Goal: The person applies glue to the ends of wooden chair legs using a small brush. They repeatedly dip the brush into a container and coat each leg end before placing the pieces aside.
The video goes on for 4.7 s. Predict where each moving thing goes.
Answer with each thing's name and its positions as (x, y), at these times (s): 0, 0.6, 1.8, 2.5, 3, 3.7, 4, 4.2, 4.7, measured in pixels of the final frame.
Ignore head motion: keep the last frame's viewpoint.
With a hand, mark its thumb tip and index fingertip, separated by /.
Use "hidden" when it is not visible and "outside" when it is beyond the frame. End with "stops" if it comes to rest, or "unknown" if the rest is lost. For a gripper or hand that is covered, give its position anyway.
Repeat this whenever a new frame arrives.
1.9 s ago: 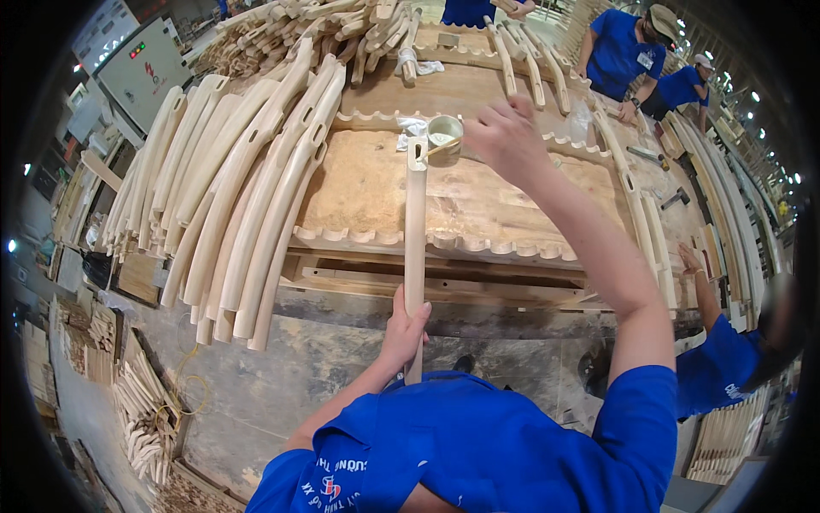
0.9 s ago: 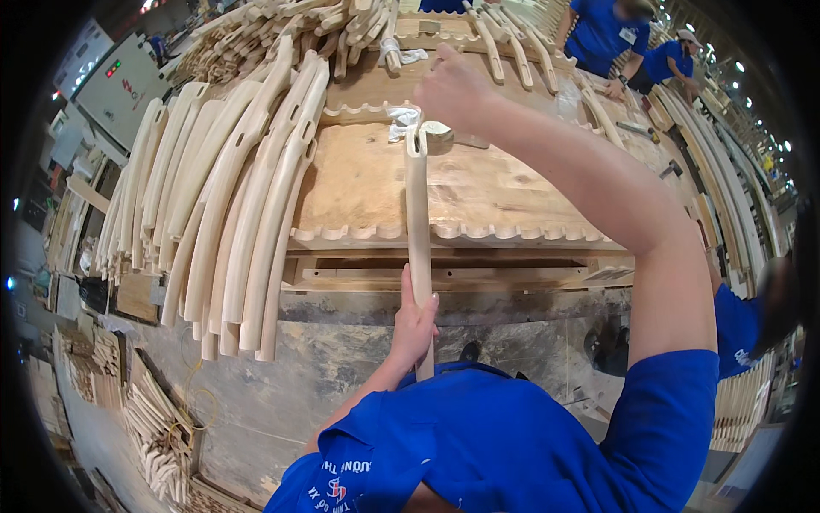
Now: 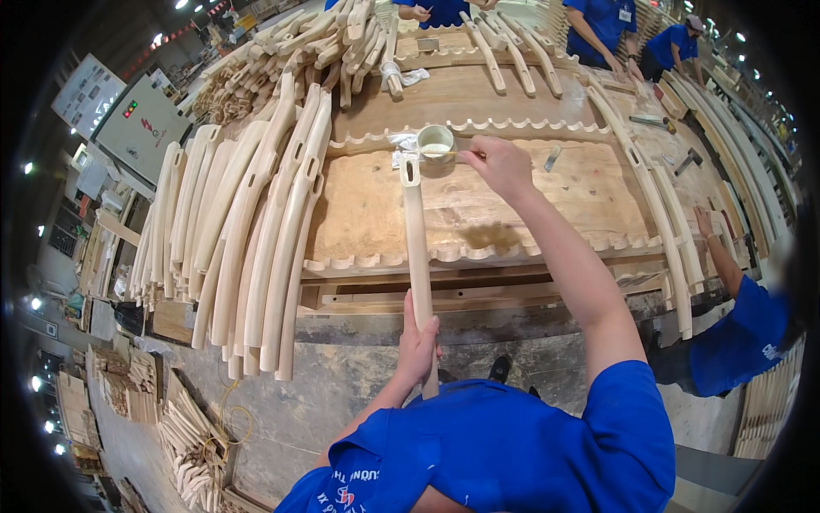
thin wooden glue brush: (446, 153) (440, 150) (457, 181) (531, 190) (524, 194) (580, 198) (682, 285) (719, 339) (722, 366)
curved slotted wooden chair leg: (418, 263) (420, 260) (426, 262) (466, 274) (468, 278) (479, 251) (640, 208) (667, 195) (654, 195)
left hand: (434, 319)/(408, 292) (436, 320)/(410, 292) (444, 324)/(416, 292) (464, 348)/(444, 303) (467, 351)/(446, 304) (479, 333)/(462, 282) (634, 246)/(621, 188) (671, 198)/(653, 153) (663, 190)/(645, 162)
right hand: (463, 156)/(477, 157) (458, 156)/(471, 159) (477, 188)/(488, 196) (559, 201)/(561, 201) (544, 200)/(552, 202) (597, 221)/(586, 231) (674, 303)/(668, 308) (705, 356)/(697, 359) (710, 382)/(702, 383)

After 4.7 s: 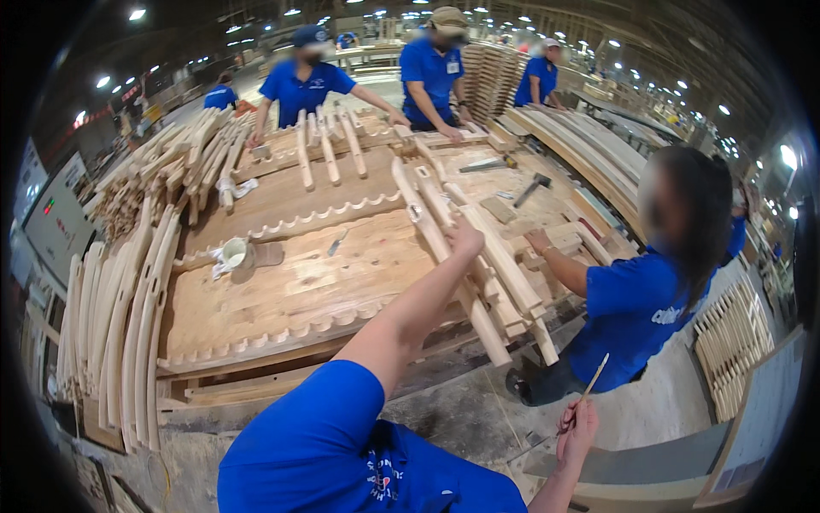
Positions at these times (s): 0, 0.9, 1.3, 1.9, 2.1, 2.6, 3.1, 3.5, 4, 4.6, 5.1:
thin wooden glue brush: (594, 378) (324, 289) (248, 254) (266, 257) (264, 260) (263, 257) (266, 249) (220, 285) (214, 282) (215, 288) (215, 290)
curved slotted wooden chair leg: (461, 241) (440, 237) stops
curved slotted wooden chair leg: (119, 308) (119, 308) (128, 303) (201, 314) (204, 328) (208, 323) stops
left hand: (473, 232)/(448, 212) (130, 358)/(117, 339) (130, 353)/(129, 342) (238, 403)/(224, 387) (246, 407)/(234, 393) (251, 405)/(243, 391) stops
right hand: (583, 400)/(573, 406) (283, 255)/(291, 254) (254, 235)/(258, 232) (275, 266)/(281, 265) (274, 270)/(279, 270) (270, 264)/(277, 263) (274, 255)/(279, 256) (233, 284)/(244, 290) (226, 283)/(238, 281) stops

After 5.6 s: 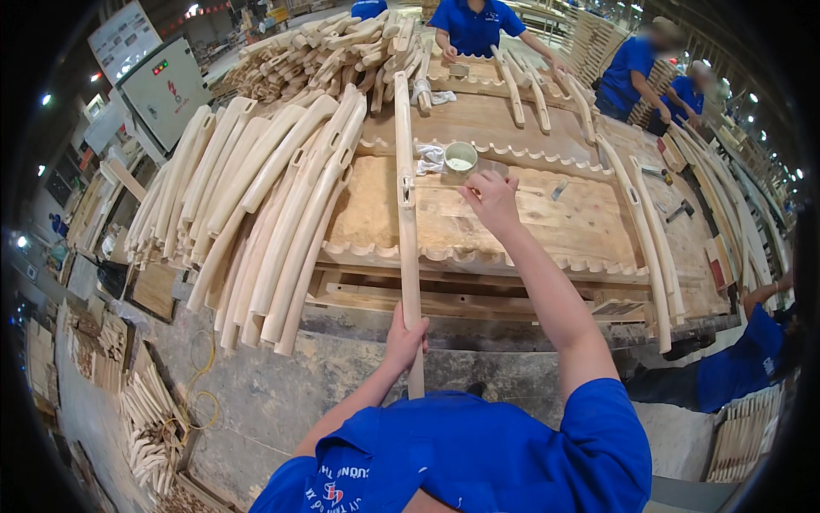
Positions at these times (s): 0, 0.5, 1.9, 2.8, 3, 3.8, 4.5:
thin wooden glue brush: (441, 186) (441, 177) (445, 182) (408, 188) (410, 178) (448, 176) (442, 180)
right hand: (462, 189)/(471, 191) (463, 184)/(471, 186) (468, 193)/(477, 194) (421, 168)/(421, 167) (416, 158)/(419, 159) (474, 179)/(477, 181) (464, 189)/(468, 188)

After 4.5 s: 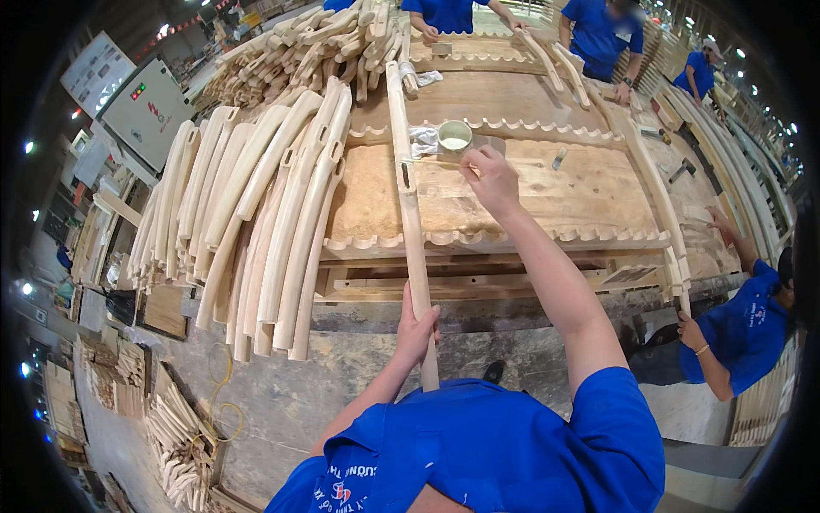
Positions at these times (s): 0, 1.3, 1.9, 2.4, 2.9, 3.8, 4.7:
thin wooden glue brush: (438, 162) (444, 184) (442, 189) (442, 192) (443, 170) (439, 151) (723, 313)
curved slotted wooden chair leg: (410, 208) (410, 206) (410, 209) (410, 209) (411, 208) (412, 209) (655, 199)
left hand: (436, 310)/(411, 280) (437, 310)/(412, 279) (436, 309)/(410, 277) (435, 309)/(409, 278) (435, 309)/(413, 277) (434, 312)/(413, 278) (662, 254)/(653, 254)
right hand: (462, 168)/(466, 167) (470, 186)/(474, 187) (468, 189)/(472, 190) (469, 191)/(470, 194) (464, 177)/(468, 179) (461, 159)/(466, 158) (712, 331)/(707, 331)

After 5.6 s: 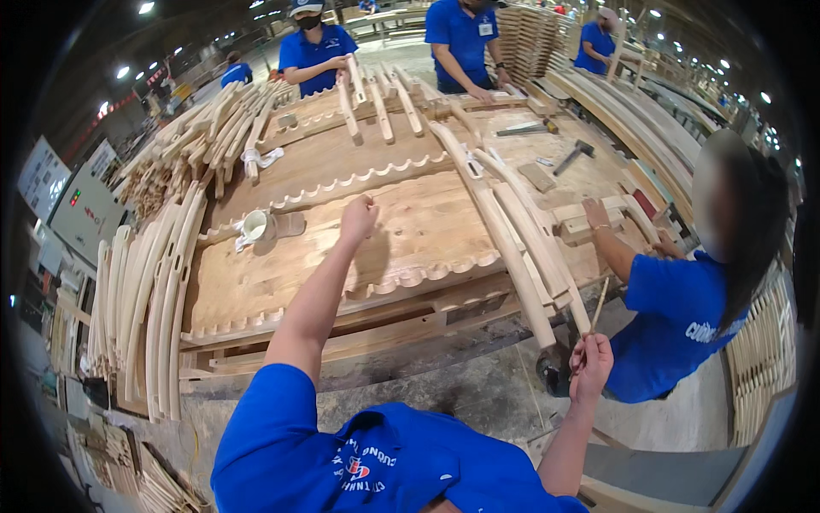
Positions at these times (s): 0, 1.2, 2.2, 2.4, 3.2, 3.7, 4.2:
thin wooden glue brush: (598, 309) (319, 242) (284, 226) stops
curved slotted wooden chair leg: (156, 305) (156, 305) (143, 269) (138, 271) (229, 288) (231, 297) (239, 309)
left hand: (384, 205)/(378, 204) (168, 326)/(160, 326) (165, 367)/(153, 345) (173, 388)/(162, 359) (271, 383)/(261, 370) (275, 389)/(273, 375) (281, 396)/(286, 391)
right hand: (592, 336)/(586, 338) (339, 243)/(346, 240) (293, 219)/(298, 216) (294, 224)/(298, 222) (301, 227)/(304, 226) (296, 232)/(302, 230) (293, 227)/(300, 225)

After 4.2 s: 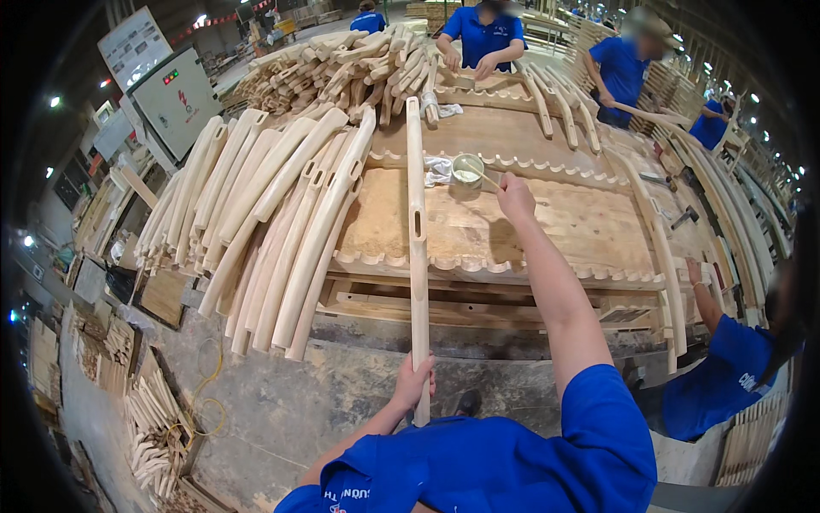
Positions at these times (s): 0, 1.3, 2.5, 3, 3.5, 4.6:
thin wooden glue brush: (484, 177) (452, 230) (439, 202) (426, 213) (441, 198) hidden
curved slotted wooden chair leg: (418, 249) (422, 250) (425, 253) (424, 251) (427, 251) (423, 271)
right hand: (497, 185)/(502, 186) (475, 231)/(484, 231) (468, 188)/(465, 189) (435, 184)/(438, 193) (460, 175)/(463, 177) (423, 201)/(429, 199)

